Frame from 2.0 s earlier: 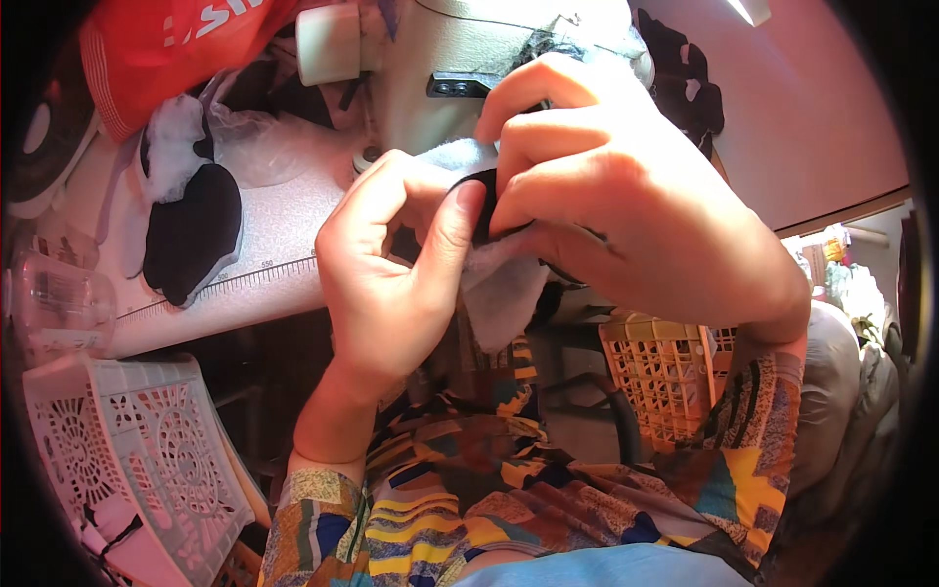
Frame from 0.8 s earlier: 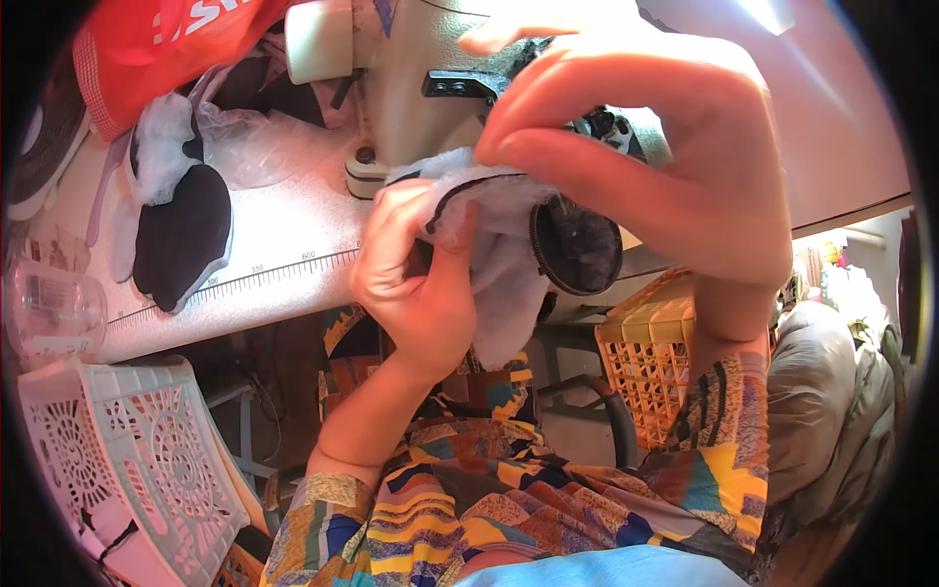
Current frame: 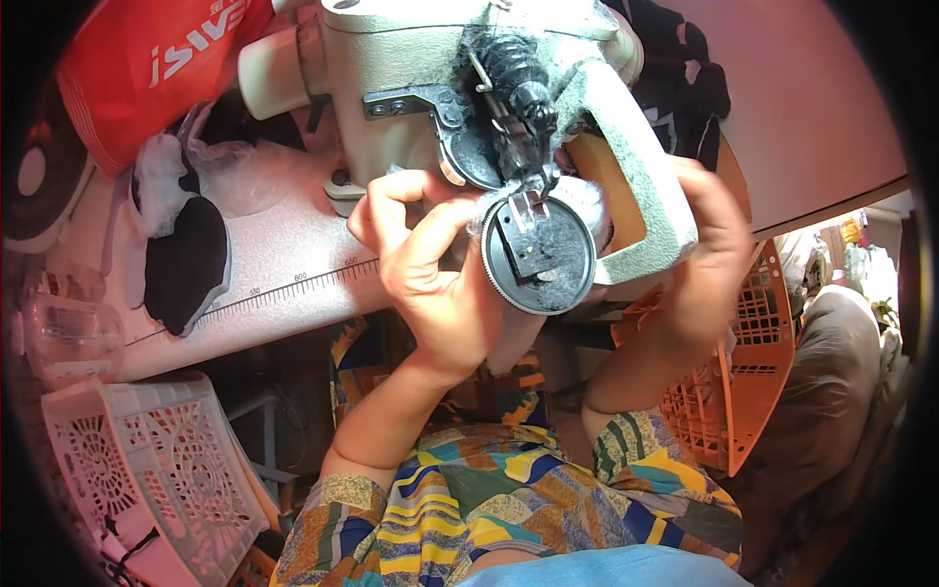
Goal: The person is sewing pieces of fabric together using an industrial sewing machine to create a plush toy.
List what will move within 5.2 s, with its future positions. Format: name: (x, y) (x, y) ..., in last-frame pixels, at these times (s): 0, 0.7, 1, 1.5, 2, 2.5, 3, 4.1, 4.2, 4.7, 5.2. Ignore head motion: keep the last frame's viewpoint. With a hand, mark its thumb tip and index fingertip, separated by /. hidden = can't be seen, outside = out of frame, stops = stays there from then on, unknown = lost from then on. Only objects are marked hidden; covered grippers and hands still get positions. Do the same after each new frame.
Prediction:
black glove with white fleece lining: (516, 326) (477, 356) (477, 354) (493, 348) (518, 337) (499, 426) (462, 373) (474, 383) (485, 394) (507, 419) (513, 425)
left hand: (502, 225)/(489, 210) (496, 226)/(504, 214) (502, 234)/(497, 214) (462, 240)/(461, 237) (459, 327)/(478, 311) (456, 386)/(493, 346) (491, 428)/(482, 369) (458, 329)/(455, 324) (483, 329)/(486, 315) (506, 344)/(502, 334) (498, 349)/(506, 316)
right hand: (675, 201)/(642, 176) (524, 256)/(530, 228) (519, 241)/(525, 218) (547, 236)/(535, 219) (578, 304)/(546, 291) (593, 371)/(546, 376) (486, 404)/(505, 374) (508, 399)/(503, 292) (535, 420)/(486, 285) (588, 446)/(494, 296) (583, 493)/(499, 335)

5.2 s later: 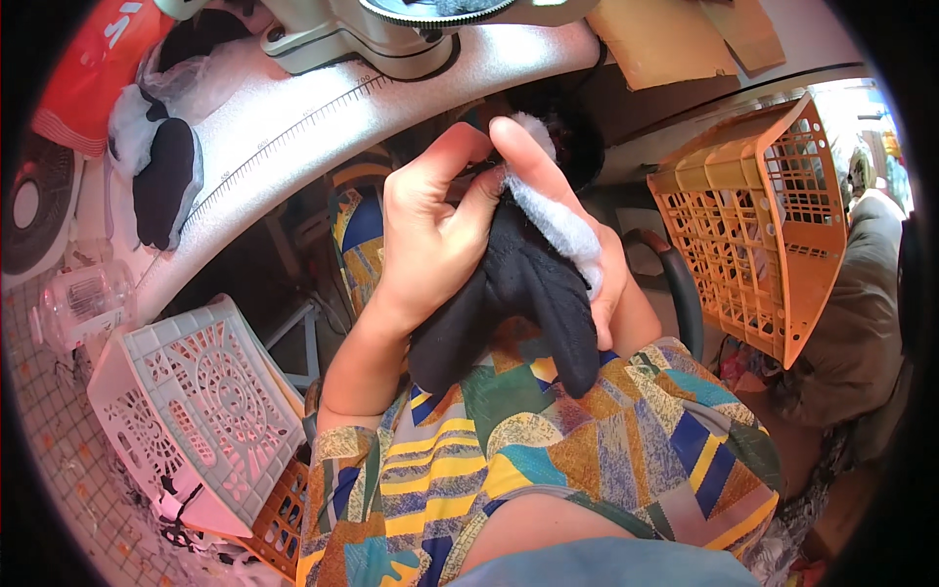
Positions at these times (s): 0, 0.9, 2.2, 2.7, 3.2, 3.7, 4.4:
black glove with white fleece lining: (516, 264) (515, 242) (497, 254) (516, 219) (427, 237) (397, 236) (382, 245)
stack of black fleece-lined fabric pieces: (132, 125) (132, 125) (132, 125) (132, 125) (132, 125) (95, 166) (208, 152)
left hand: (490, 172)/(493, 130) (483, 168)/(469, 172) (442, 157)/(428, 153) (521, 265)/(528, 249) (127, 166)/(127, 178) (53, 206)/(60, 203) (204, 156)/(212, 140)
right hand: (619, 362)/(476, 142) (594, 260)/(476, 144) (532, 278)/(452, 205) (486, 176)/(492, 163) (482, 240)/(476, 182) (425, 212)/(406, 165) (279, 127)/(234, 159)

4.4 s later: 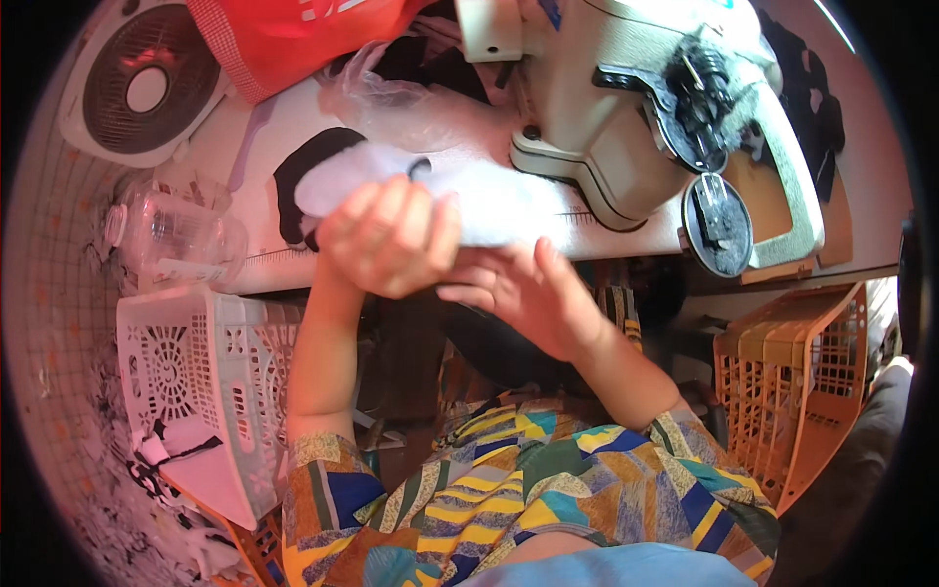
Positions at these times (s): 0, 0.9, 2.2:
stack of black fleece-lined fabric pieces: (403, 188) (260, 100) (374, 115)
single white fleece-lined fabric piece: hidden (563, 357) (568, 306)
left hand: (423, 201)/(449, 198) (262, 97)/(243, 103) (349, 485)/(322, 471)
right hand: (532, 235)/(457, 224) (571, 350)/(572, 329) (563, 275)/(562, 265)

